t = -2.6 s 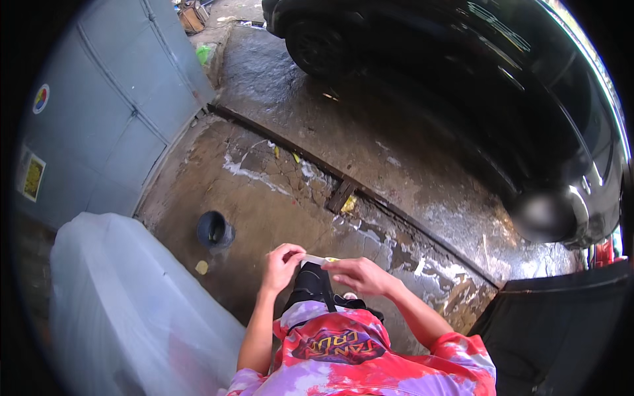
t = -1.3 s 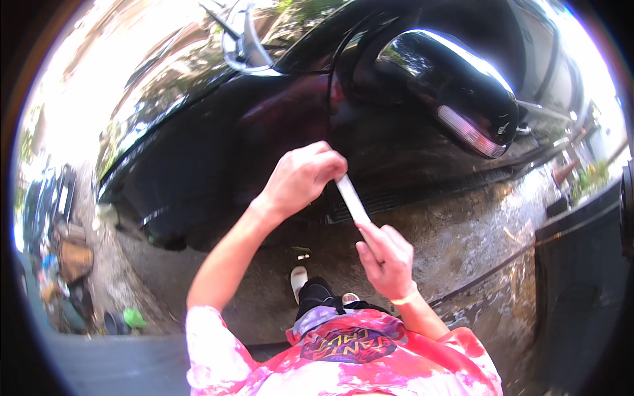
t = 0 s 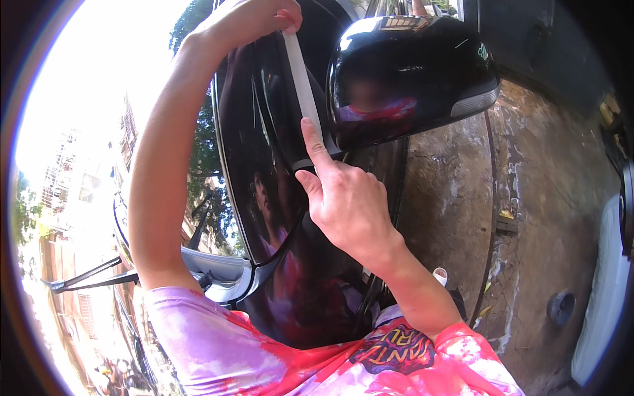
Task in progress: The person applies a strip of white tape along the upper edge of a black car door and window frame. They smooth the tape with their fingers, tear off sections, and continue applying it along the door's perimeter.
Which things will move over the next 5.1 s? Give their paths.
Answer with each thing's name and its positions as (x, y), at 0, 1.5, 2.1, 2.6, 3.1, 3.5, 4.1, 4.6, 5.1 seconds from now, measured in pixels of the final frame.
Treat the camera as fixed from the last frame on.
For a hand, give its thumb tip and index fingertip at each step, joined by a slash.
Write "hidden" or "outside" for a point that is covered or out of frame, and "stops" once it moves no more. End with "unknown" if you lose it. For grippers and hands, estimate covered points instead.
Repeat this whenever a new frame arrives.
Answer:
roll of white masking tape: (313, 117) (308, 119) (314, 136) (311, 123) (301, 124) (300, 125) (306, 129) stops
left hand: (289, 20)/(288, 25) (272, 23)/(278, 28) (278, 23)/(272, 19) (285, 26)/(272, 18) (279, 37)/(272, 25) (271, 35)/(270, 29) (288, 50)/(290, 42) (288, 55)/(293, 50) (291, 59)/(298, 57)
right hand: (303, 176)/(311, 119) (305, 176)/(311, 129) (313, 181)/(319, 131) (312, 177)/(318, 137) (308, 181)/(312, 136) (309, 180)/(314, 139) (308, 173)/(311, 137) (309, 175)/(313, 141) (310, 174)/(315, 144)

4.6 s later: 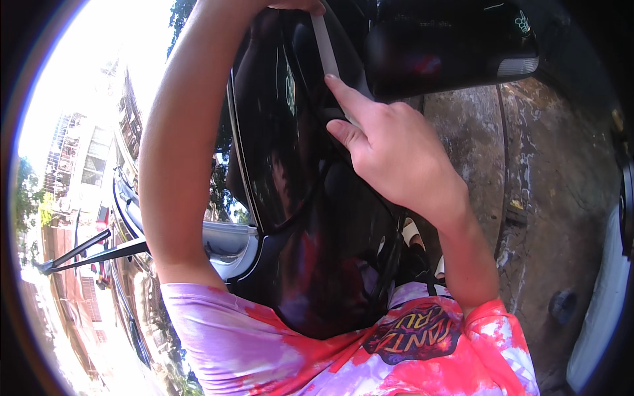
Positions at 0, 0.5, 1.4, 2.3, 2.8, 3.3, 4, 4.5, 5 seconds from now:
roll of white masking tape: (332, 73) (335, 74) (335, 72) (344, 96) (343, 100) (351, 107) (356, 125) (364, 133) (388, 147)
left hand: outside outside (326, 23)/(319, 23) (309, 56)/(297, 48) (321, 72)/(315, 47) (347, 107)/(365, 52) (323, 79)/(336, 33) (353, 100)/(347, 95) (353, 102)/(342, 103)
right hand: (337, 124)/(341, 89) (339, 122)/(343, 92) (352, 125)/(339, 86) (359, 153)/(350, 112) (363, 152)/(350, 116) (366, 153)/(352, 117) (376, 172)/(362, 136) (374, 173)/(364, 141) (381, 168)/(364, 139)

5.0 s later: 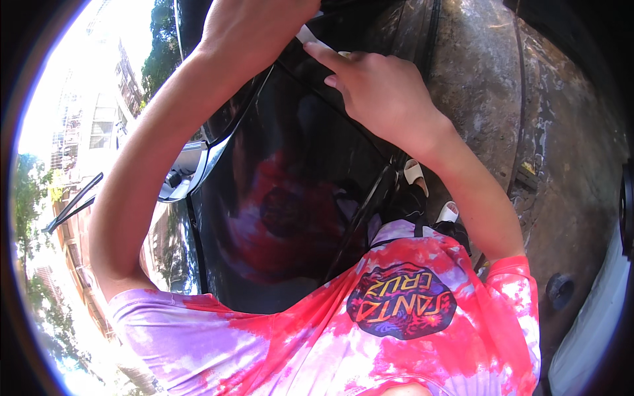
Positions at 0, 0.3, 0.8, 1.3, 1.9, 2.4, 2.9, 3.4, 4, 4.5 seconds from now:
roll of white masking tape: (342, 54) (350, 50) (369, 57) (364, 53) (365, 38) (355, 30) (364, 36) (356, 43) (354, 42) (355, 37)
left hand: (298, 14)/(287, 17) (294, 13)/(283, 18) (299, 40)/(305, 34) (279, 41)/(292, 30) (280, 32)/(295, 30) (278, 31)/(285, 24) (290, 28)/outside (274, 24)/outside (268, 8)/outside unknown
right hand: (337, 77)/(315, 48) (341, 73)/(316, 44) (343, 82)/(315, 48) (350, 73)/(312, 48) (330, 59)/(307, 50) (330, 58)/(307, 45) (345, 61)/(309, 35) (342, 68)/(304, 43) (353, 67)/(305, 41) (362, 60)/(300, 37)

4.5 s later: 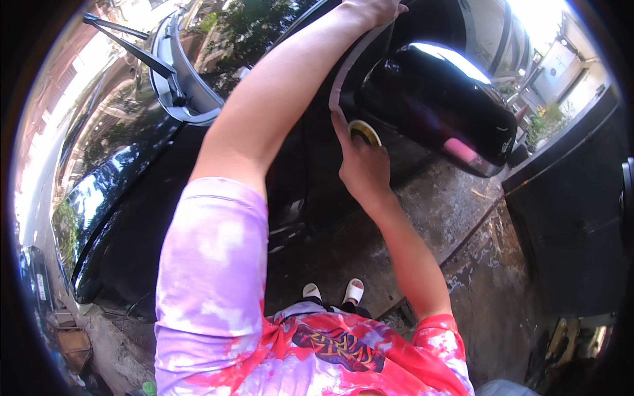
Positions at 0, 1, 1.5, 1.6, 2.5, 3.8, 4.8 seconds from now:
roll of white masking tape: (364, 137) (352, 139) (361, 147) (370, 144) (366, 151) (394, 132) hidden
left hand: (409, 12)/outside (326, 100)/(339, 81) (320, 100)/(335, 90) (321, 103)/(335, 91) (321, 120)/(330, 115) (321, 115)/(329, 103) (341, 110)/(336, 66)
right hand: (353, 152)/(337, 109) (334, 153)/(322, 115) (344, 165)/(338, 139) (350, 161)/(346, 132) (342, 164)/(339, 140) (360, 137)/(358, 112) (368, 126)/(359, 106)

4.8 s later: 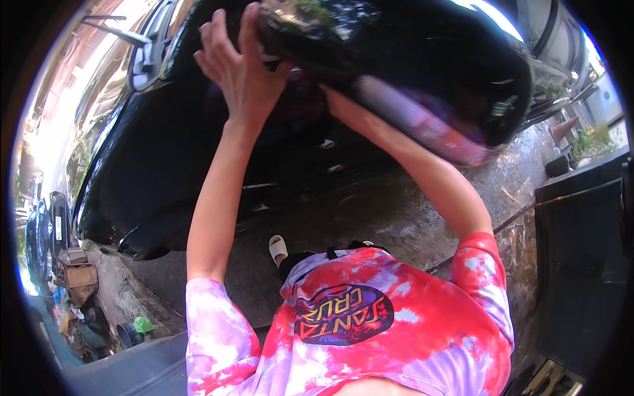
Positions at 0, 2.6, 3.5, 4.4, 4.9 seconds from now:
roll of white masking tape: hidden (388, 51) (385, 30) stops
left hand: (295, 55)/(256, 4) (279, 11)/(227, 4) (289, 6)/(232, 7) (277, 12)/(230, 22) (275, 22)/(219, 36)
right hand: (339, 76)/(323, 50) (389, 58)/(353, 47) (387, 38)/(346, 31) (379, 41)/(349, 32) (380, 42)/(347, 32)

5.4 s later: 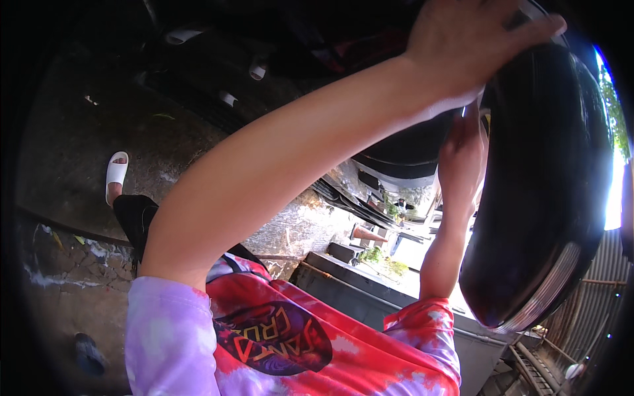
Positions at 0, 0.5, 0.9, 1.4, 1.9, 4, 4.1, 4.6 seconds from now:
roll of white masking tape: (483, 129) (447, 156) (446, 167) (444, 181) (435, 171) stops
right hand: (461, 115)/(471, 86) (435, 139)/(466, 118) (415, 154)/(424, 144) (413, 197)/(428, 199) (420, 168)/(436, 150) (421, 169)/(433, 138) stops

